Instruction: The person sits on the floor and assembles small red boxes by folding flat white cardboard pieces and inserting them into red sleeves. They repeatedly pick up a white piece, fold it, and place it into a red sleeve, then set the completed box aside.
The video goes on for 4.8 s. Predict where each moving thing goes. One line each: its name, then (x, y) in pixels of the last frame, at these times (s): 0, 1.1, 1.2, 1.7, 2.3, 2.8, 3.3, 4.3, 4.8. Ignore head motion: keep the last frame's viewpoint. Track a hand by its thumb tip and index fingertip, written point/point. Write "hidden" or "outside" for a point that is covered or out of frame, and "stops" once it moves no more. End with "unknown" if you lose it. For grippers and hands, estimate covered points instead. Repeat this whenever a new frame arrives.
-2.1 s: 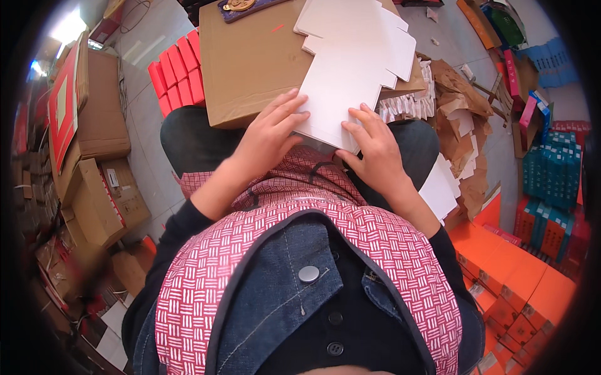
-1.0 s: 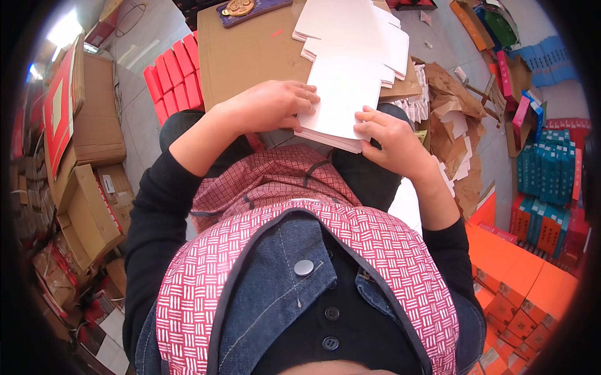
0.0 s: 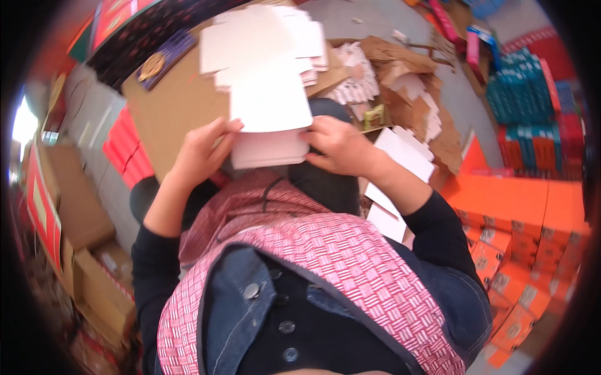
bunch of flat white cardboard blanks: (263, 64) (263, 69) (265, 67) (279, 81) outside outside outside (274, 75) (282, 73)
left hand: (230, 133)/(236, 128) (243, 141)/(254, 119) (239, 134)/(250, 116) (223, 132)/(221, 111) (230, 40)/(222, 11) (232, 22)/(230, 8) (236, 23)/(225, 3) (263, 102)/(270, 90) (237, 93)/(246, 84)
right hand: (313, 155)/(306, 136) (308, 143)/(315, 138) (309, 142)/(317, 135) (312, 126)/(304, 105) (319, 25)/(314, 5) (313, 14)/outside (326, 20)/outside (330, 98)/(328, 70) (304, 94)/(297, 87)

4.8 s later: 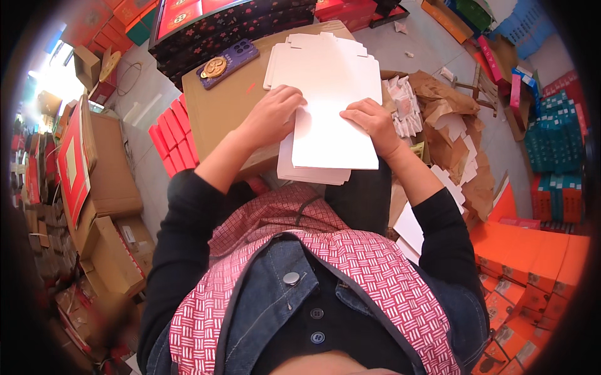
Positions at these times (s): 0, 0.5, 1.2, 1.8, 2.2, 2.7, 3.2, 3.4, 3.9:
bunch of flat white cardboard blanks: (334, 98) (331, 63) (330, 55) (331, 80) (330, 82) (334, 69) (327, 91) (328, 109) (329, 77)
left hand: (291, 110)/(300, 103) (306, 116)/(309, 110) (313, 97)/(317, 89) (319, 148)/(327, 138) (315, 153)/(321, 145) (314, 150)/(318, 142) (296, 116)/(308, 106) (297, 126)/(308, 117) (302, 128)/(306, 120)
right hand: (352, 121)/(347, 115) (353, 119)/(349, 114) (360, 103)/(359, 98) (361, 155)/(357, 141) (354, 151)/(351, 147) (351, 148)/(349, 144) (365, 186)/(365, 181) (381, 145)/(371, 134) (351, 131)/(351, 122)

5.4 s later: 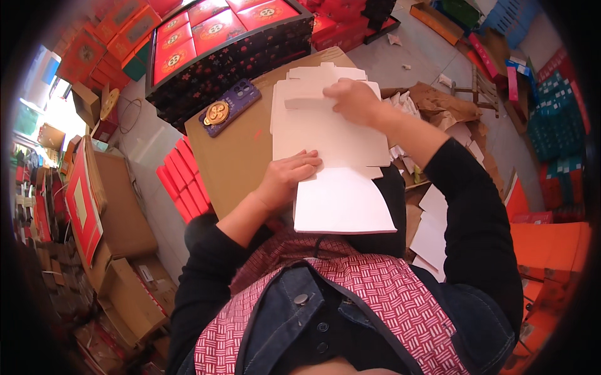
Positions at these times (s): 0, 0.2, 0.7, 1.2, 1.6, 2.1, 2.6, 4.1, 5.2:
bunch of flat white cardboard blanks: (333, 155) (333, 162) (333, 164) (333, 164) (331, 164) (323, 145) stops
small red folding box: hidden hidden hidden hidden hidden hidden (313, 150) (370, 235) (374, 239)
left hand: (313, 177)/(314, 169) (314, 179)/(317, 169) (311, 178)/(311, 171) (313, 181)/(309, 174) (309, 165)/(306, 159) (235, 196)/(247, 173) (247, 224)/(254, 210) (357, 220)/(358, 206) (360, 228)/(352, 206)
right hand: (336, 110)/(333, 102) (333, 119)/(335, 117) (334, 91)/(330, 86) (333, 93)/(336, 92) (366, 77)/(368, 69) (407, 333)/(384, 338) (345, 216)/(345, 208) (397, 185)/(374, 191) (386, 212)/(369, 200)

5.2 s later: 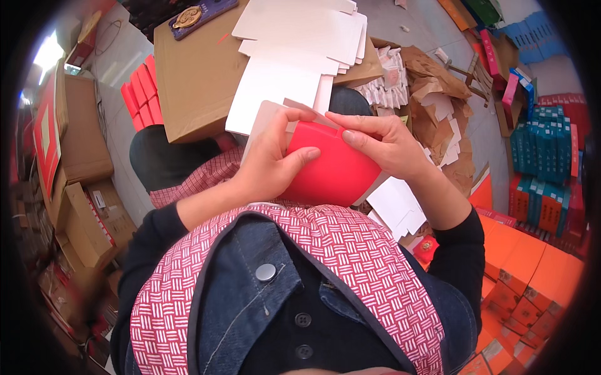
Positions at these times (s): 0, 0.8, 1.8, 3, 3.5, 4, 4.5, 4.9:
small red folding box: (329, 164) (318, 165) (285, 123) (302, 163) (304, 160) stops
left hand: (313, 147)/(309, 121) (312, 139)/(318, 138) (247, 91)/(249, 66) (302, 136)/(294, 99) (300, 138)/(298, 104) (297, 144)/(294, 104) (294, 141)/(293, 99) (289, 140)/(290, 95)
right hand: (347, 135)/(330, 118) (355, 154)/(339, 132) (333, 87)/(326, 68) (315, 129)/(322, 123) (320, 125)/(313, 112) (317, 125)/(310, 110) (318, 120)/(311, 107) (310, 120)/(306, 106)

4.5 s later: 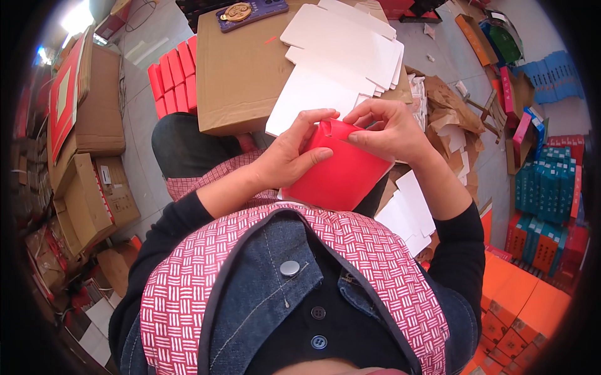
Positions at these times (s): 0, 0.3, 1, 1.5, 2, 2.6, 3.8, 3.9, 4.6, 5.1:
small red folding box: (338, 169) (337, 167) (336, 167) (335, 170) (329, 168) (326, 170) (330, 181) (335, 181) (295, 96) (313, 90)
white wrapped snack packet: hidden hidden hidden hidden hidden hidden hidden hidden (377, 140) (431, 114)
left hand: (329, 152)/(335, 113) (325, 150)/(332, 108) (318, 138)/(321, 120) (338, 150)/(340, 137) (328, 141)/(324, 137) (359, 148)/(357, 145) (314, 160)/(309, 154) (320, 165)/(318, 151) (261, 69)/(270, 80) (273, 67)/(287, 78)
right hand: (354, 136)/(348, 123) (347, 135)/(344, 121) (402, 128)/(390, 116) (364, 139)/(360, 129) (379, 146)/(376, 137) (370, 150)/(369, 143) (354, 171)/(358, 163) (357, 170)/(362, 163) (368, 137)/(385, 137) (432, 128)/(444, 107)

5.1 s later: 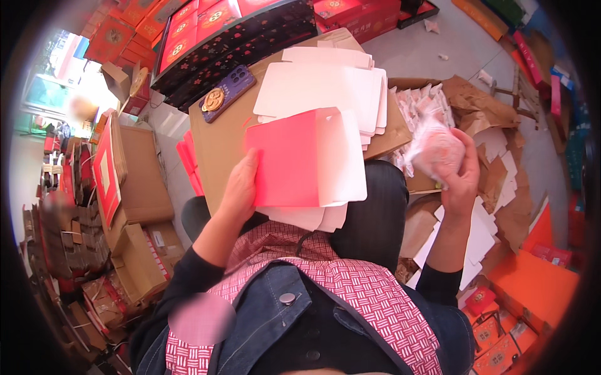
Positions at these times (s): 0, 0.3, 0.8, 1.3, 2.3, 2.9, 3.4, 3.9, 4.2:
small red folding box: (299, 159) (261, 147) (277, 140) (315, 232) (326, 262) (323, 261) (331, 255) stops
white wrapped snack packet: (436, 145) (274, 150) hidden hidden hidden hidden hidden hidden hidden
left hand: (251, 152)/(272, 154) (222, 157)/(248, 146) (253, 148)/(223, 109) (281, 190)/(299, 186) (311, 231)/(318, 219) (298, 228)/(307, 206) (309, 226)/(314, 214) (312, 229)/(311, 217) (316, 232)/(314, 217)
right hand: (439, 164)/(451, 130) (304, 133)/(315, 64) (312, 145)/(320, 90) (366, 199)/(351, 184) (338, 239)/(319, 212) (342, 232)/(317, 217) (377, 235)/(367, 212) (380, 225)/(371, 208) (380, 219)/(375, 212)

